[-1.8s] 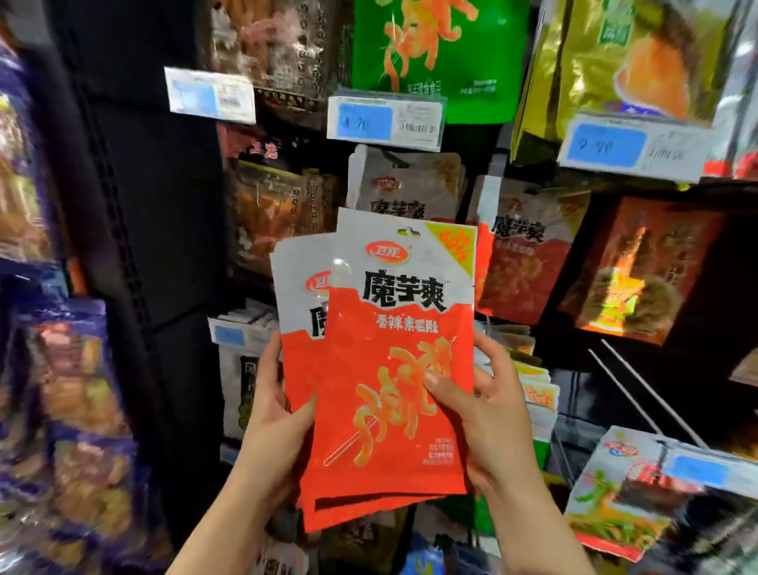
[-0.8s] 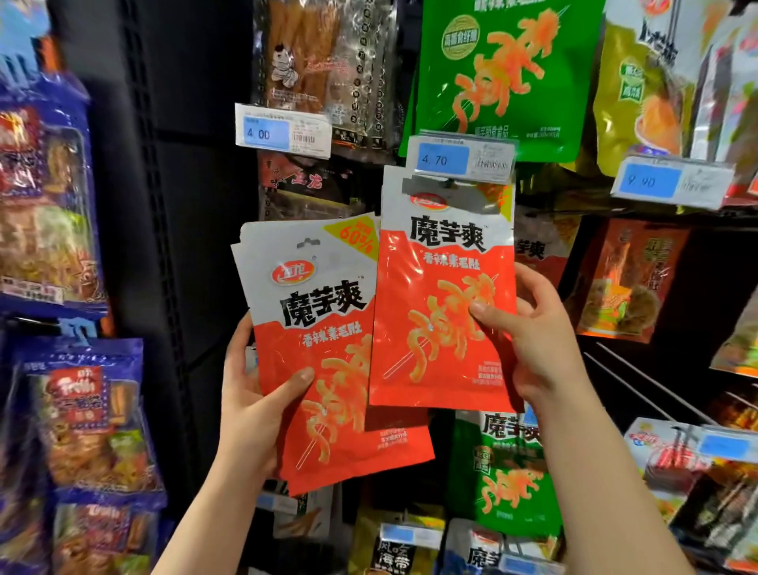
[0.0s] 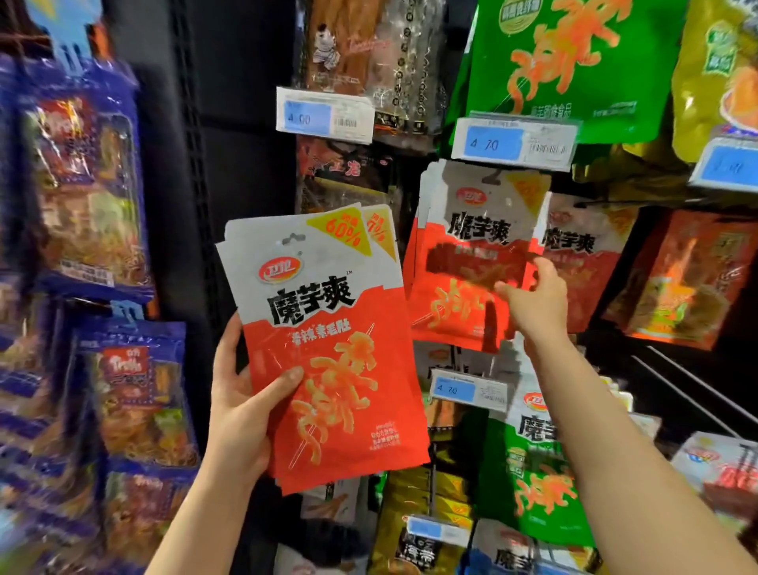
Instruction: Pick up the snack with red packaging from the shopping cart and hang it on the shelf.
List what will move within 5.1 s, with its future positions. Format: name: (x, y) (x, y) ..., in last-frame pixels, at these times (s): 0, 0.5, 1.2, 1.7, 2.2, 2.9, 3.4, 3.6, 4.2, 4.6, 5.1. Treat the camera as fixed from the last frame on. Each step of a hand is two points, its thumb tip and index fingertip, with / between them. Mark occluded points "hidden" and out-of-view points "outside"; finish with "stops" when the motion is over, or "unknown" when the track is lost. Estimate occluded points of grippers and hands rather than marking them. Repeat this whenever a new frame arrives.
small red and white snack packet: (476, 256) (488, 246) (488, 246) hidden hidden hidden hidden hidden hidden hidden hidden
small red and white snack packet: (328, 346) (400, 346) (461, 329) (488, 279) (478, 268) (497, 208) stops
large red and white snack pouch with green seal: hidden hidden (353, 349) (366, 343) (355, 342) (391, 340) (405, 352) (420, 353) (472, 354) (460, 365) (477, 339)
left hand: (299, 373)/(255, 313) (382, 358)/(324, 300) (344, 355)/(309, 310) (345, 349)/(310, 304) (326, 344)/(287, 302) (356, 348)/(317, 302) (362, 350)/(334, 300) (362, 335)/(348, 298) (419, 340)/(404, 297) (412, 346)/(394, 312) (445, 342)/(407, 286)
right hand: (497, 282)/(525, 258) (426, 363)/(457, 322) (494, 354)/(517, 328) (525, 307)/(549, 277) (522, 283)/(543, 249) (408, 339)/(436, 308) (449, 335)/(461, 326) (472, 334)/(482, 332) (517, 330)/(542, 324) (496, 336)/(509, 340) (530, 312)/(528, 320)

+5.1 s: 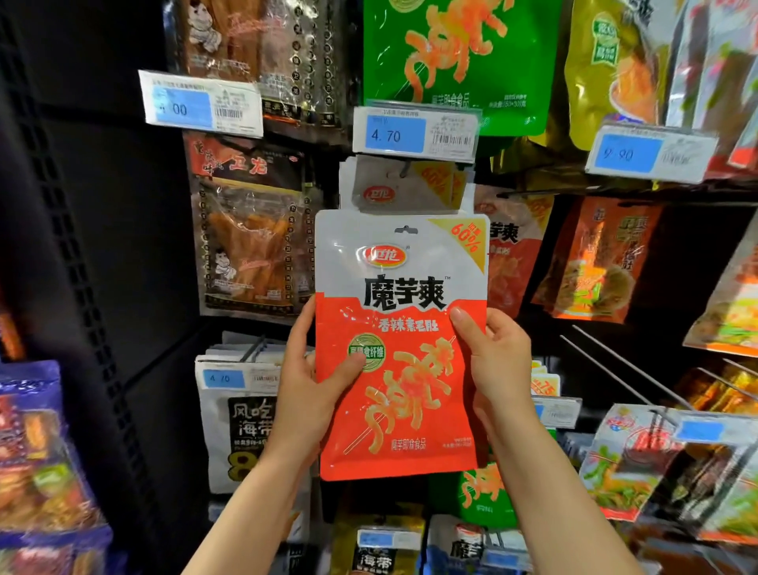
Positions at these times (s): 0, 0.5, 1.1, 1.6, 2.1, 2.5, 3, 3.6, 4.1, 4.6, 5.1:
large red and white snack pouch with green seal: (400, 344) (454, 297) (402, 280) (401, 274) (348, 255) (433, 304) (578, 335) (591, 294) (543, 326) (542, 281) (443, 320)
left hand: (364, 353)/(321, 294) (408, 313)/(377, 255) (359, 287)/(342, 243) (354, 290)/(332, 253) (287, 280)/(271, 239) (372, 302)/(359, 256) (508, 335)/(491, 299) (522, 294)/(527, 257) (492, 309)/(487, 282) (484, 278)/(476, 250) (368, 285)/(374, 272)
right hand: (452, 310)/(451, 318) (493, 279)/(501, 287) (437, 265)/(446, 273) (442, 267)/(443, 266) (398, 269)/(400, 263) (482, 288)/(490, 282) (618, 318)/(626, 316) (636, 277)/(645, 274) (562, 319)/(574, 308) (566, 284)/(583, 270) (473, 321)/(479, 310)

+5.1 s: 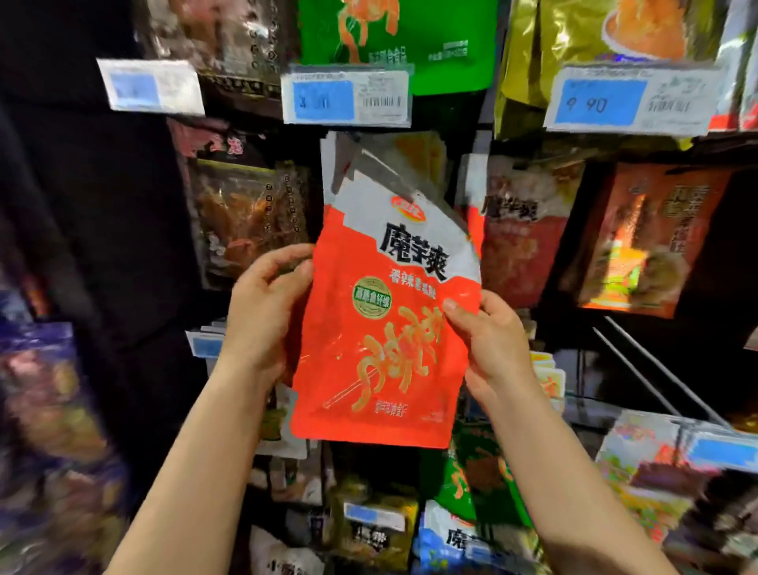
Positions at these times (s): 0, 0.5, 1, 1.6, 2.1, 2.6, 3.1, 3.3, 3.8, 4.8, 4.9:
large red and white snack pouch with green seal: (391, 302) (373, 320) (365, 265) (382, 230) (361, 163) hidden hidden hidden hidden hidden hidden
large red and white snack pouch with green seal: hidden (268, 306) (230, 314) (203, 314) (306, 308) (374, 268) (374, 260) (385, 239) (378, 231) hidden hidden
left hand: (314, 264)/(318, 251) (253, 318)/(243, 278) (178, 334)/(175, 287) (136, 335)/(118, 296) (252, 316)/(239, 280) (283, 345)/(308, 330) (258, 350)/(308, 334) (269, 353)/(296, 329) (354, 369)/(350, 353) outside unknown
right hand: (439, 306)/(445, 294) (422, 305)/(434, 267) (406, 243)/(414, 216) (417, 234)/(434, 225) (315, 336)/(352, 264) (393, 314)/(430, 245) (389, 275)/(436, 209) (392, 257)/(431, 230) (420, 289)/(453, 256) outside unknown

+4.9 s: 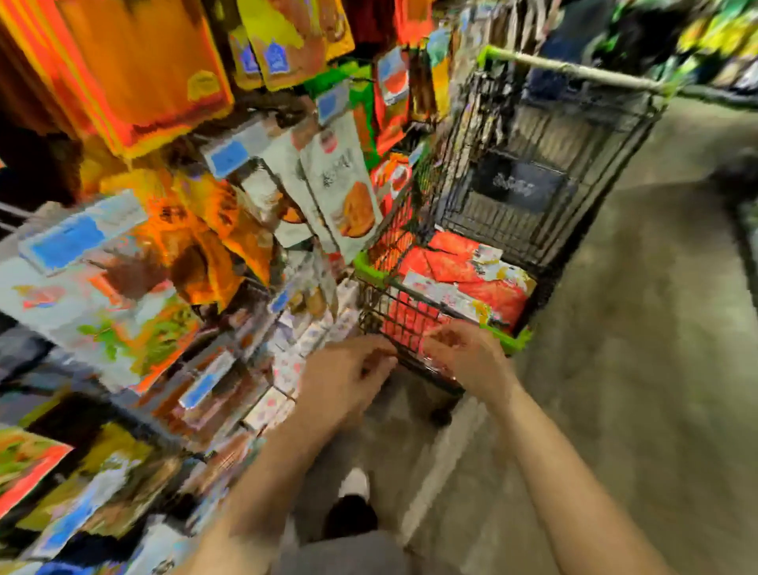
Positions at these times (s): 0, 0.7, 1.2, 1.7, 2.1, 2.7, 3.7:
large red and white snack pouch: hidden (452, 291) (441, 330) (420, 310) (423, 316) (422, 307) (424, 301)
left hand: (393, 360)/(395, 356) (438, 267)/(427, 266) (408, 313)/(390, 316) (407, 306)/(393, 296) (407, 309)/(395, 299) (394, 297)/(397, 295) (400, 293)/(403, 289)
right hand: (426, 345)/(425, 347) (483, 284)/(489, 288) (453, 330)/(465, 337) (422, 316)/(451, 320) unknown

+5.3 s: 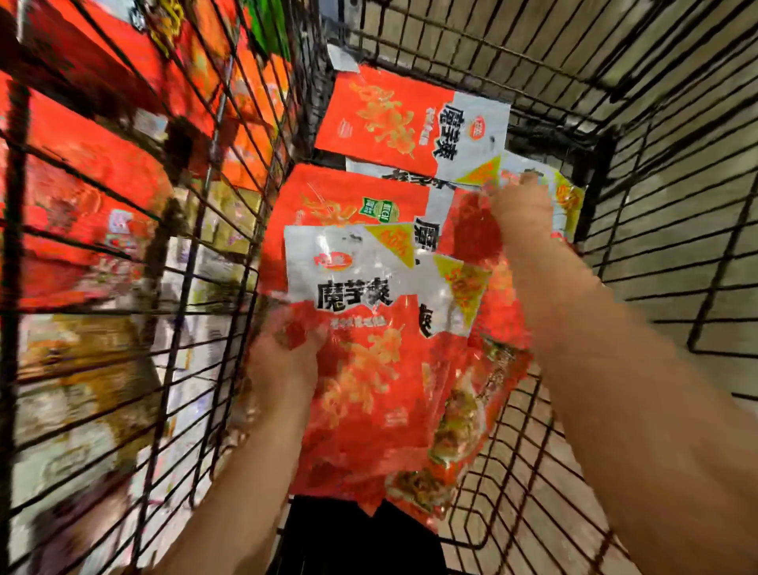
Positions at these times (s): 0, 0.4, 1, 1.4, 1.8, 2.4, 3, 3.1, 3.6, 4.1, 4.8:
small red and white snack packet: (361, 344) (361, 345) (364, 352) (321, 292) (336, 291) (441, 333) hidden hidden hidden hidden hidden
small red and white snack packet: hidden (426, 125) (582, 133) (394, 332) (405, 342) (363, 346) (347, 355) (315, 335) (320, 340) (330, 330) (364, 314)
bunch of red and white snack packets: (507, 285) (507, 285) (507, 285) (507, 285) (507, 285) (513, 250) (509, 264) (426, 316) (431, 320) (442, 356) (554, 323)
left hand: (327, 323)/(309, 304) (327, 324)/(312, 305) (319, 342)/(319, 355) (267, 310)/(309, 331) (344, 370)/(324, 322) (318, 365)/(313, 332) (305, 370)/(297, 331) (322, 372)/(308, 339) (309, 363)/(298, 320) (331, 372)/(330, 352) (297, 338)/(303, 295)

